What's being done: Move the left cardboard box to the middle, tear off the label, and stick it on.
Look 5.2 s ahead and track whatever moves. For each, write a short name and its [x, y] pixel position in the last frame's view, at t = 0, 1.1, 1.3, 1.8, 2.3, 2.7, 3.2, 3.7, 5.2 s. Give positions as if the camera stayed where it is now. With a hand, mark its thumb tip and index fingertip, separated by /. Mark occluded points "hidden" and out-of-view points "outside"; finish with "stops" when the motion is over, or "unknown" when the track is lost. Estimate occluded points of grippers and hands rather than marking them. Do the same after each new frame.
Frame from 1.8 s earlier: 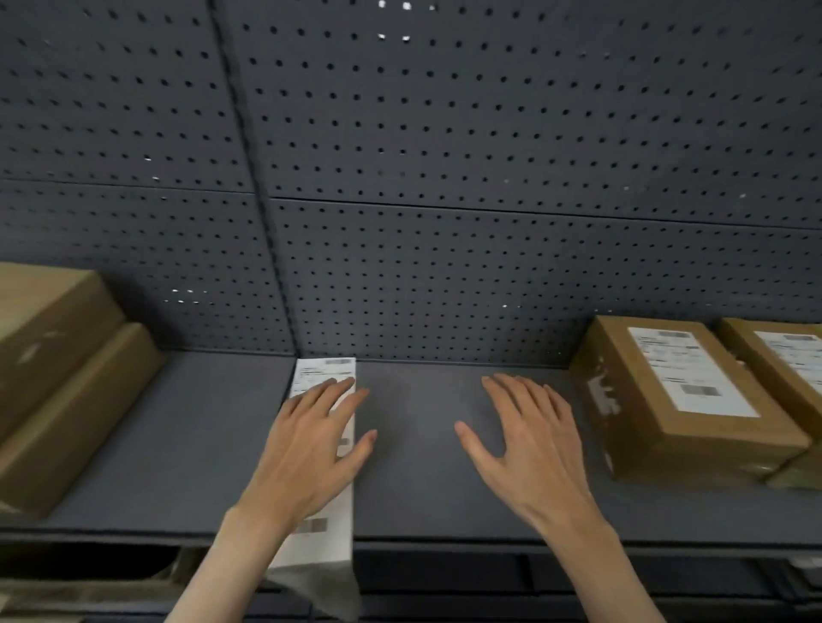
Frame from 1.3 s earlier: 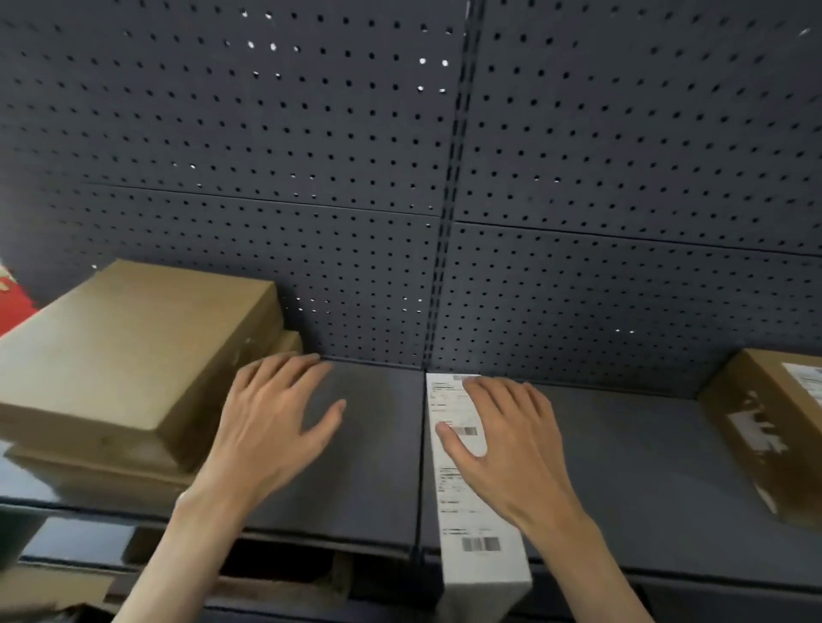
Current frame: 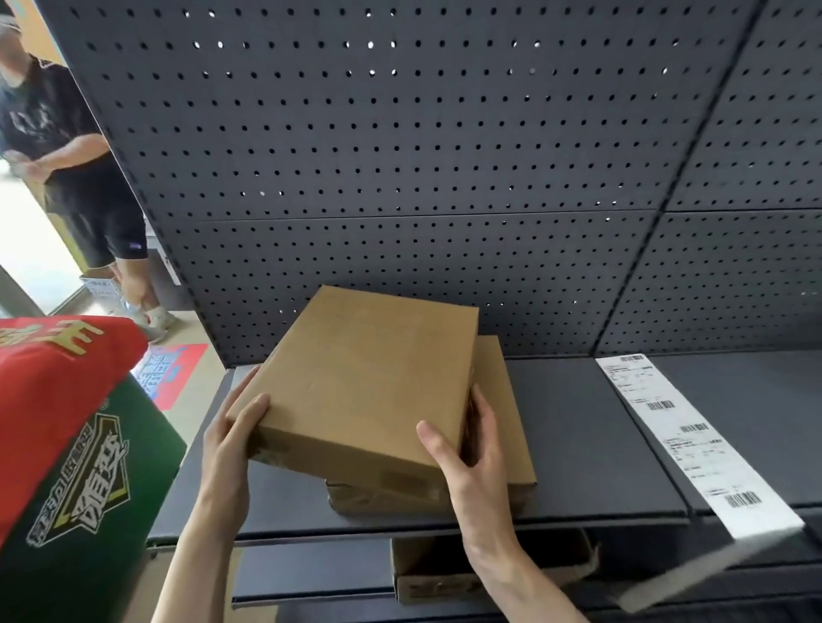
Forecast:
square cardboard box: [366, 385] [712, 371] [758, 379] [809, 389] outside outside stops
white shipping label: [714, 465] [714, 465] [714, 465] [714, 465] [714, 465] [714, 465] [714, 465] [729, 462] [767, 435]
long white label backing strip: [719, 475] [719, 475] [719, 475] [719, 475] [719, 475] [719, 475] [719, 475] [747, 492] [765, 504]
left hand: [270, 398]/[271, 366] [762, 391]/[733, 369] [806, 395]/[785, 371] outside/[800, 392] outside/[802, 397] [794, 436]/[763, 416] [724, 503]/[704, 487] [744, 478]/[733, 482] [795, 502]/[760, 510]
right hand: [413, 431]/[466, 376] outside outside outside outside outside [785, 534]/[774, 519] [790, 505]/[775, 504] [790, 397]/[798, 399]

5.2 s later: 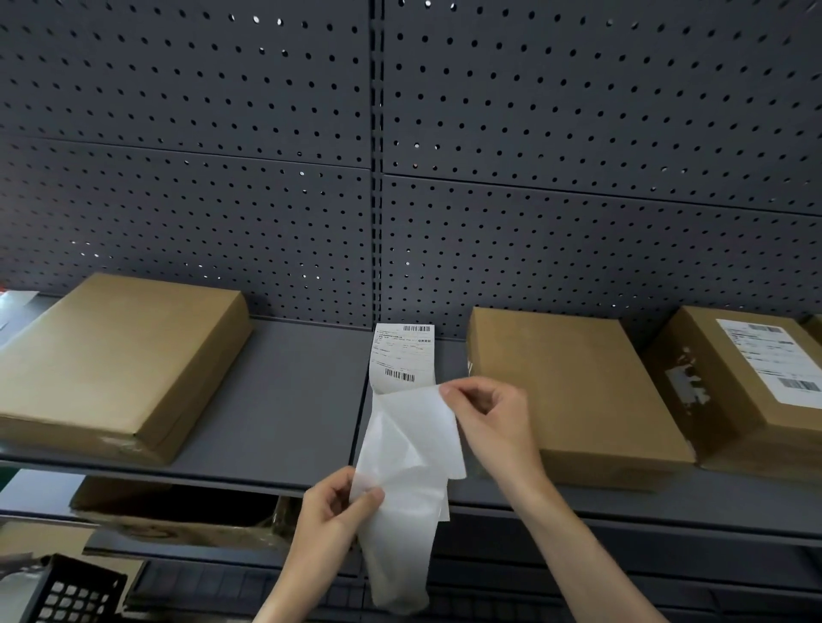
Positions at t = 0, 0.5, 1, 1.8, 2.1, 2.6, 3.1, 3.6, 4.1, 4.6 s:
white shipping label: [426, 426] [492, 374] [534, 341] [488, 367] [512, 387] [568, 364] [575, 359] [575, 361] [574, 363] [570, 367]
long white label backing strip: [401, 495] [401, 478] [386, 481] [422, 434] stops
left hand: [383, 493]/[380, 498] [374, 503]/[368, 523] [358, 525]/[345, 499] [454, 330]/[466, 354] [470, 339]/[475, 341] [534, 312]/[530, 310] [546, 308]/[543, 313] [544, 312]/[538, 316] [539, 319]/[535, 320] [538, 322]/[534, 324]
right hand: [443, 389]/[437, 391] [534, 321]/[531, 321] [569, 296]/[567, 290] [509, 403]/[505, 396] [489, 445]/[491, 451] [601, 402]/[604, 397] [607, 395]/[614, 394] [606, 402]/[615, 398] [600, 408]/[612, 397] [598, 399]/[621, 387]

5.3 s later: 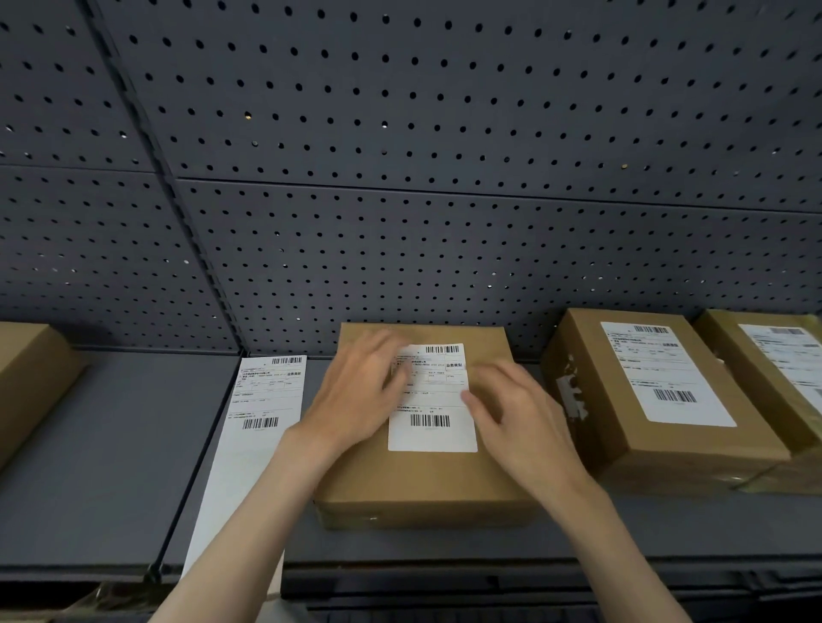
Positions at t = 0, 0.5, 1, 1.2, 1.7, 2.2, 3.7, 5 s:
square cardboard box: [428, 421] [428, 421] [428, 421] [428, 421] [428, 421] [428, 421] [426, 411] [728, 350]
white shipping label: [432, 397] [432, 397] [432, 397] [432, 397] [432, 397] [432, 397] [430, 387] [781, 325]
left hand: [403, 355]/[407, 336] [410, 383]/[408, 341] [420, 378]/[416, 333] [409, 385]/[407, 344] [405, 420]/[407, 373] [402, 438]/[405, 392] [382, 470]/[325, 412] outside/[753, 352]
right hand: [464, 393]/[465, 366] [435, 387]/[439, 344] [438, 376]/[440, 337] [450, 381]/[449, 343] [443, 421]/[442, 373] [447, 433]/[440, 399] [487, 477]/[523, 405] outside

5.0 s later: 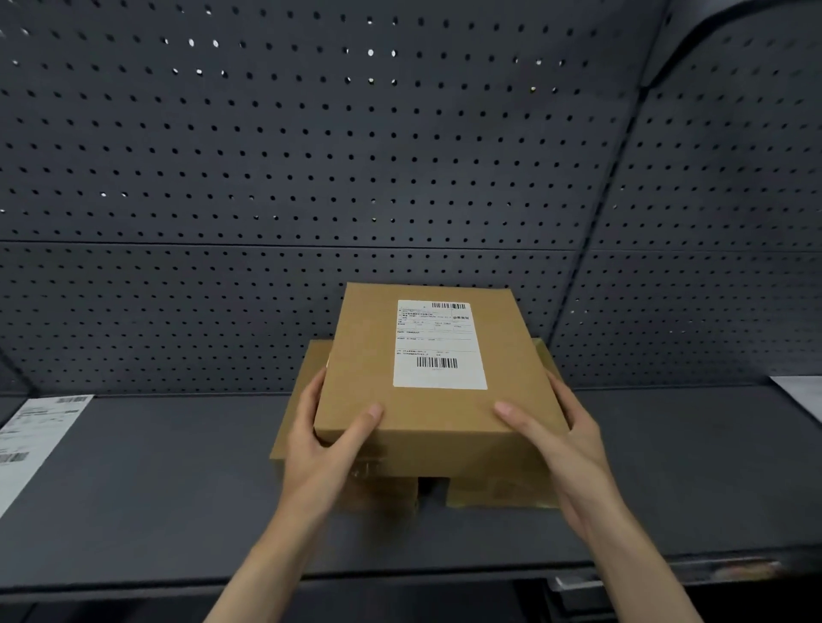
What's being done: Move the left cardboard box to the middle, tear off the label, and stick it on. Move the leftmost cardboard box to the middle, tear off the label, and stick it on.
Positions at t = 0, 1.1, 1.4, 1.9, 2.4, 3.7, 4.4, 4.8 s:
square cardboard box: [439, 370] [478, 360] stops
square cardboard box: outside outside outside outside outside outside outside [66, 443]
left hand: [377, 405]/[334, 361] [225, 412]/[227, 374] [16, 467]/[47, 421] outside outside outside outside outside/[22, 432]
right hand: [499, 410]/[535, 358] [369, 406]/[401, 367] [159, 450]/[221, 410] outside/[31, 448] outside outside [66, 450]/[128, 411] [158, 459]/[209, 422]

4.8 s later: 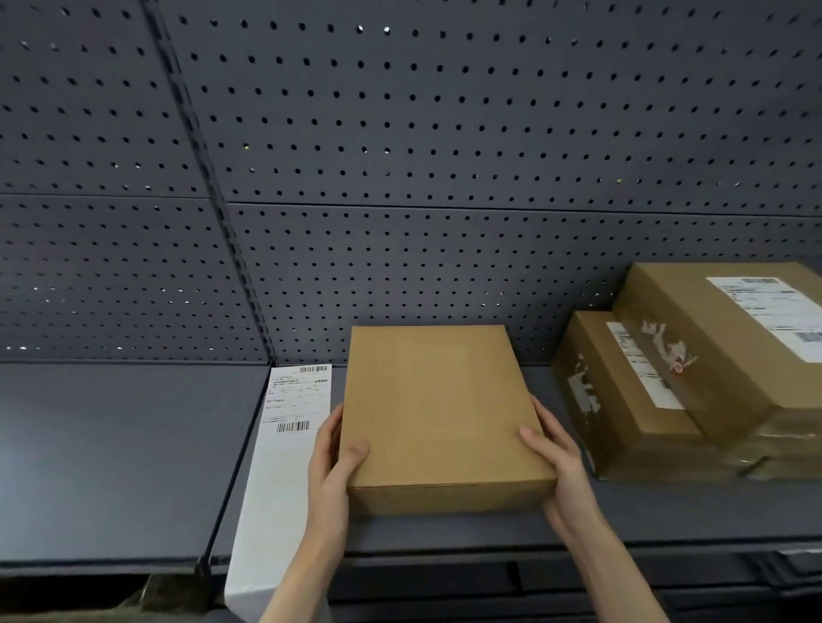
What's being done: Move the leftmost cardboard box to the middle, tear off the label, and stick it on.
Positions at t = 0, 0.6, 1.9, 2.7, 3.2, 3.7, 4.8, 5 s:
square cardboard box: [442, 416] [456, 414] [414, 415] stops
white shipping label: [297, 401] [297, 401] [297, 401] [291, 405] [288, 391] [281, 392] [276, 404] [278, 403]
long white label backing strip: [276, 501] [276, 501] [276, 501] [256, 506] [242, 515] [223, 515] [207, 555] [207, 553]
left hand: [369, 445]/[354, 403] [383, 441]/[373, 403] [260, 489]/[266, 468] [248, 475]/[261, 465] [231, 457]/[248, 459] [205, 460]/[241, 447] [236, 481]/[240, 480] [230, 482]/[237, 482]
right hand: [519, 432]/[522, 394] [533, 428]/[536, 392] [260, 587]/[268, 544] [250, 592]/[262, 543] [288, 430]/[318, 400] [270, 440]/[295, 411] [220, 455]/[221, 466] [203, 469]/[221, 470]

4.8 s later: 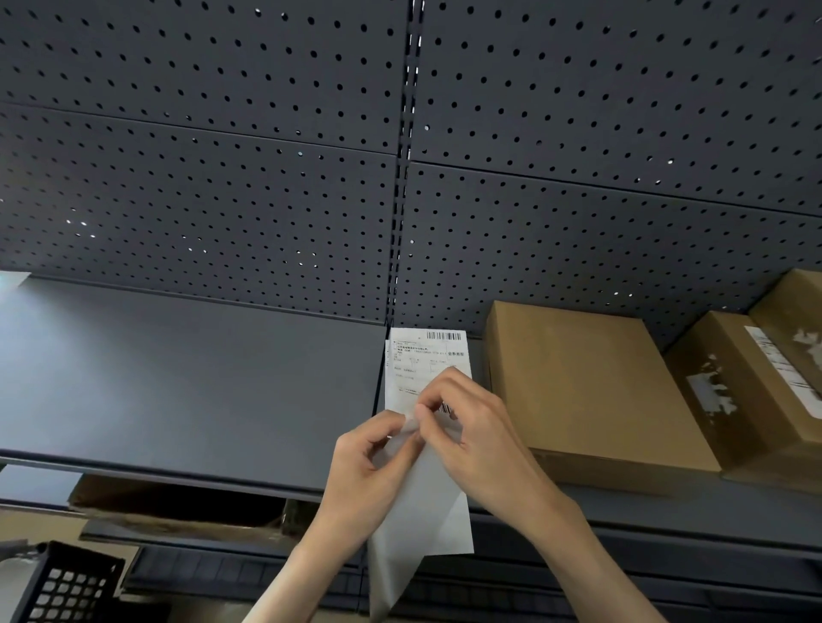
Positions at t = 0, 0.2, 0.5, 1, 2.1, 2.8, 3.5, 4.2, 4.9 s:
white shipping label: [429, 365] [432, 364] [433, 362] [429, 360] [428, 363] [474, 378] [580, 321] [606, 326] [597, 384]
long white label backing strip: [421, 495] [423, 493] [423, 489] [427, 486] [422, 488] [415, 464] [407, 449] [450, 437] [450, 437]
left hand: [423, 432]/[435, 432] [420, 432]/[434, 433] [423, 428]/[435, 432] [432, 429]/[440, 423] [414, 415]/[425, 420] [384, 446]/[388, 452] [352, 445]/[357, 460] [468, 373]/[464, 357] [561, 326]/[569, 339]
right hand: [421, 406]/[422, 417] [408, 417]/[418, 420] [414, 412]/[414, 421] [419, 408]/[418, 410] [422, 405]/[424, 413] [507, 339]/[501, 346] [646, 290]/[637, 289] [671, 301]/[666, 304] [594, 450]/[591, 450]

